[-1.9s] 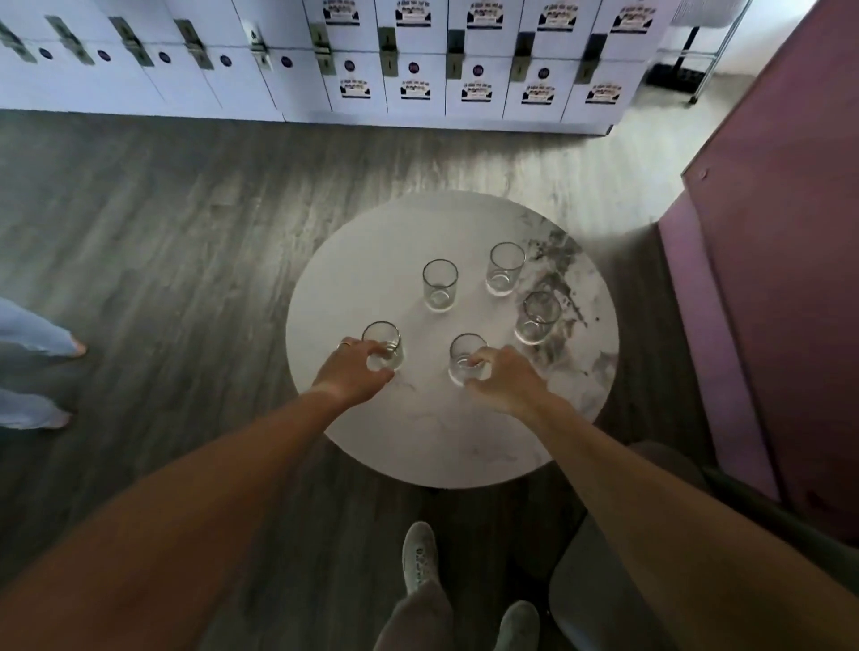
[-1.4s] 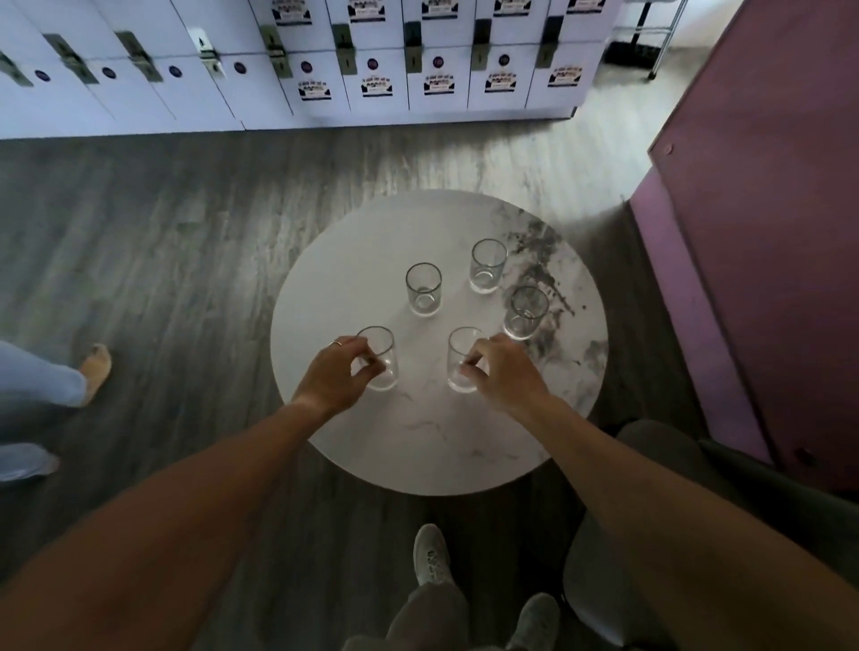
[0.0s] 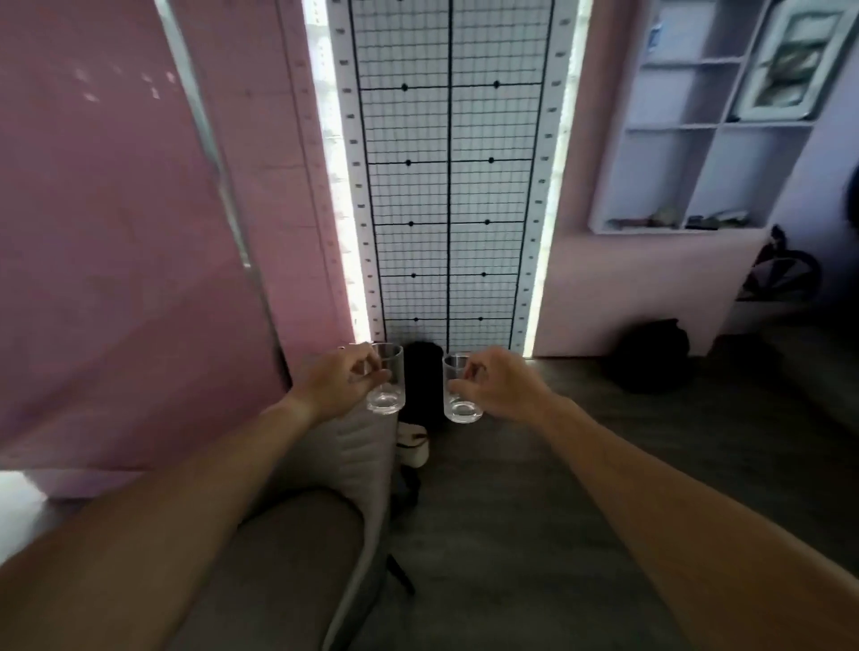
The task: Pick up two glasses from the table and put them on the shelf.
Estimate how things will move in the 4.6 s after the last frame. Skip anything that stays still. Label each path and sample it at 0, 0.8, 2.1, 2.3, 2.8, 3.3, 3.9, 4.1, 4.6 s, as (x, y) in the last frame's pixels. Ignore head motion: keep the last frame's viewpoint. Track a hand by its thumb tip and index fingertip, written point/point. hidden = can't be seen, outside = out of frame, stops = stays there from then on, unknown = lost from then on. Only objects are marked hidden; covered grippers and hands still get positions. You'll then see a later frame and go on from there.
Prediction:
clear drinking glass: (385, 378) (592, 278) (661, 202) (659, 184) (651, 138) (640, 117) (625, 120) (623, 121) (615, 122)
clear drinking glass: (462, 388) (647, 293) (695, 209) (690, 192) (676, 145) (661, 119) (648, 123) (644, 125) (632, 125)
left hand: (388, 376)/(376, 378) (607, 260)/(599, 261) (679, 181)/(674, 182) (677, 162)/(670, 165) (668, 122)/(662, 124) (666, 102)/(660, 105) (655, 105)/(649, 106) (651, 106)/(647, 107) (640, 108)/(639, 103)
right hand: (450, 387)/(468, 391) (647, 268)/(660, 272) (702, 183)/(709, 185) (694, 167)/(702, 167) (681, 127)/(690, 127) (678, 105)/(683, 105) (668, 107)/(673, 108) (664, 106)/(669, 107) (655, 112)/(660, 97)

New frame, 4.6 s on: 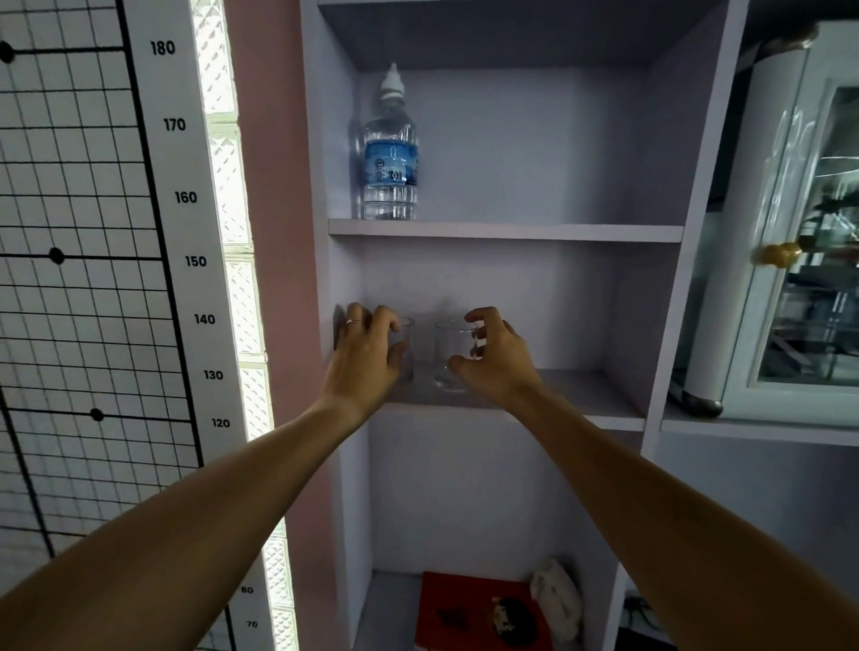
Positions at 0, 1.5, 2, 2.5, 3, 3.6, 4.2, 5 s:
clear drinking glass: (396, 352) (380, 338) (381, 334) (381, 334) (381, 334) hidden hidden hidden
clear drinking glass: (455, 356) (425, 341) (419, 340) (419, 331) (419, 331) hidden hidden hidden
left hand: (400, 346)/(392, 334) (381, 368)/(381, 375) (391, 376)/(382, 381) (323, 412)/(321, 407) outside unknown
right hand: (446, 362)/(467, 317) (427, 352)/(434, 313) (425, 364)/(433, 310) (365, 391)/(365, 381) outside unknown

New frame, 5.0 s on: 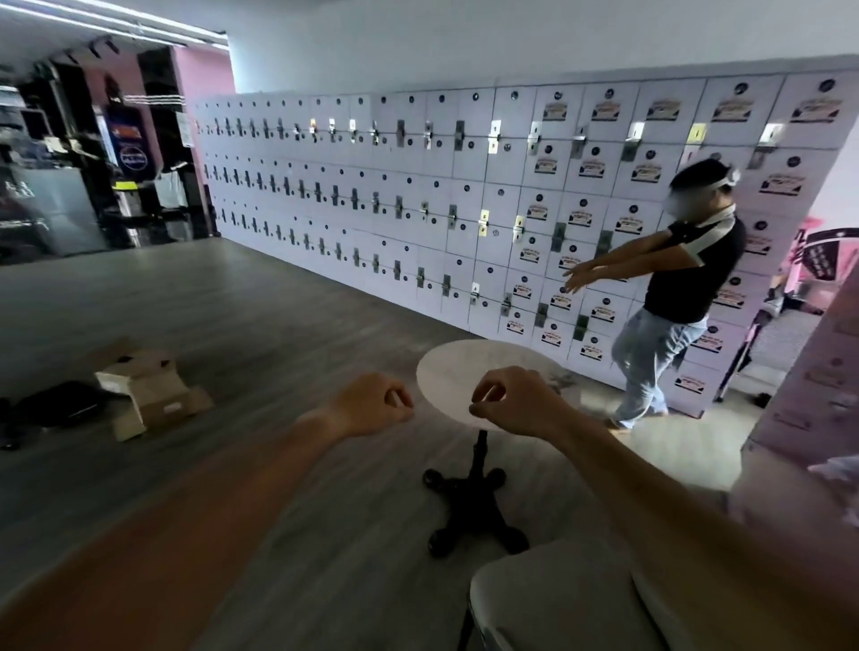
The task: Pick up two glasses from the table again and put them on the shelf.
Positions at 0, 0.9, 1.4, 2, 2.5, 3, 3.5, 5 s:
clear drinking glass: hidden (494, 356) (494, 356) (496, 351) (494, 358) (498, 335) (556, 280) outside
clear drinking glass: hidden (529, 380) (529, 380) (527, 375) (530, 385) (537, 360) (593, 297) hidden
left hand: (409, 415)/(409, 412) (484, 322)/(481, 322) (500, 327)/(499, 327) (495, 355)/(497, 350) (494, 362)/(492, 362) (497, 337)/(495, 335) (561, 281)/(561, 278) outside
right hand: (467, 410)/(473, 404) (523, 324)/(525, 321) (534, 329)/(534, 330) (521, 368)/(526, 370) (520, 376)/(524, 381) (531, 351)/(536, 356) (585, 290)/(589, 290) unknown

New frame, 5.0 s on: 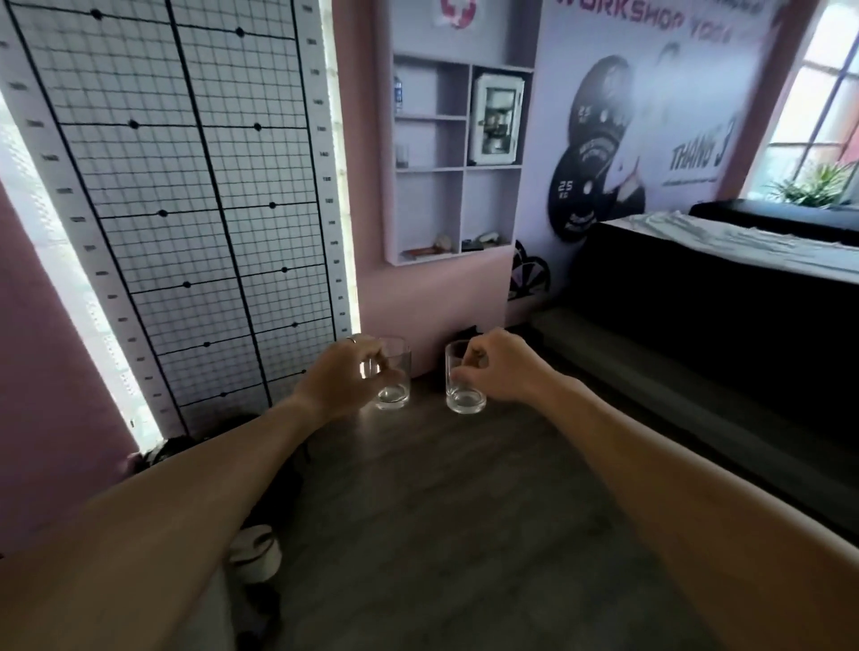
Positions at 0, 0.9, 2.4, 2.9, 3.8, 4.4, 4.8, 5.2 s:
clear drinking glass: (391, 373) (474, 261) (470, 189) (468, 177) (423, 153) (407, 152) stops
clear drinking glass: (466, 377) (516, 268) (491, 192) (481, 179) (435, 156) (412, 157) stops
left hand: (401, 380)/(383, 373) (481, 265)/(473, 264) (468, 194)/(464, 193) (461, 182)/(459, 182) (416, 156)/(415, 156) (405, 155)/(403, 157) (407, 153)/(399, 152) (404, 155)/(398, 150)
right hand: (453, 376)/(467, 375) (512, 263)/(520, 263) (485, 193)/(490, 193) (473, 181)/(477, 182) (429, 157)/(432, 158) (408, 155)/(411, 156) (407, 155)/(408, 153) (410, 157)/(410, 146)

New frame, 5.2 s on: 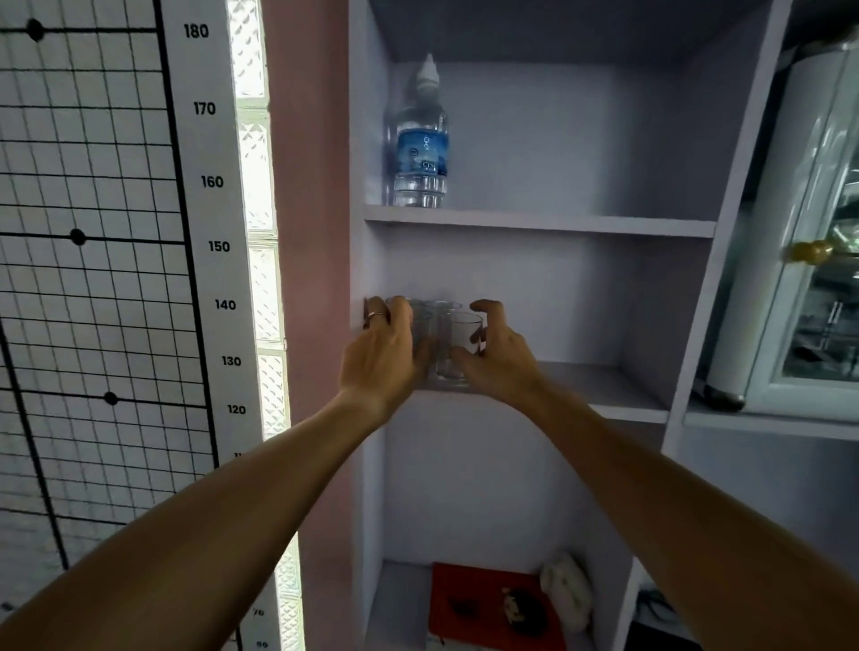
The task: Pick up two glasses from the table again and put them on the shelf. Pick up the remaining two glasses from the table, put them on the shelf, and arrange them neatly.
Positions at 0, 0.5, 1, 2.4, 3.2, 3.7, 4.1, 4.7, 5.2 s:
clear drinking glass: (415, 342) (413, 339) (399, 336) (357, 355) stops
clear drinking glass: (462, 346) (455, 344) (441, 341) (410, 354) stops
left hand: (428, 339)/(404, 320) (418, 335)/(405, 317) (400, 336)/(395, 320) outside unknown
right hand: (448, 347)/(471, 306) (448, 346)/(470, 303) (438, 344)/(457, 303) outside unknown

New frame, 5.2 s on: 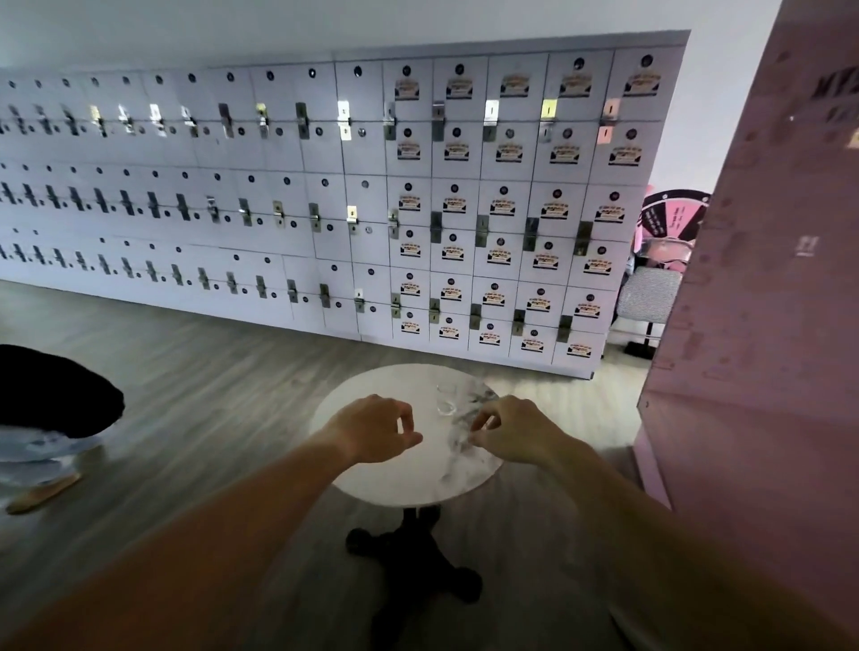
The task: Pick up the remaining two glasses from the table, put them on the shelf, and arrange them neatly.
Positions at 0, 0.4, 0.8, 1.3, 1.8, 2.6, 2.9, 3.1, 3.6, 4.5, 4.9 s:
clear drinking glass: (447, 400) (447, 400) (447, 400) (447, 410) (456, 407) (670, 399) outside outside hidden hidden hidden
left hand: (424, 438)/(409, 439) (434, 375)/(424, 376) (437, 374)/(430, 378) (435, 405)/(432, 398) (448, 400)/(445, 391) (633, 397)/(654, 370) (810, 617)/outside outside unknown
right hand: (470, 439)/(472, 435) (470, 371)/(468, 372) (465, 366)/(462, 366) (451, 396)/(450, 388) (451, 384)/(453, 386) (635, 367)/(645, 370) (827, 558)/(847, 569) outside unknown

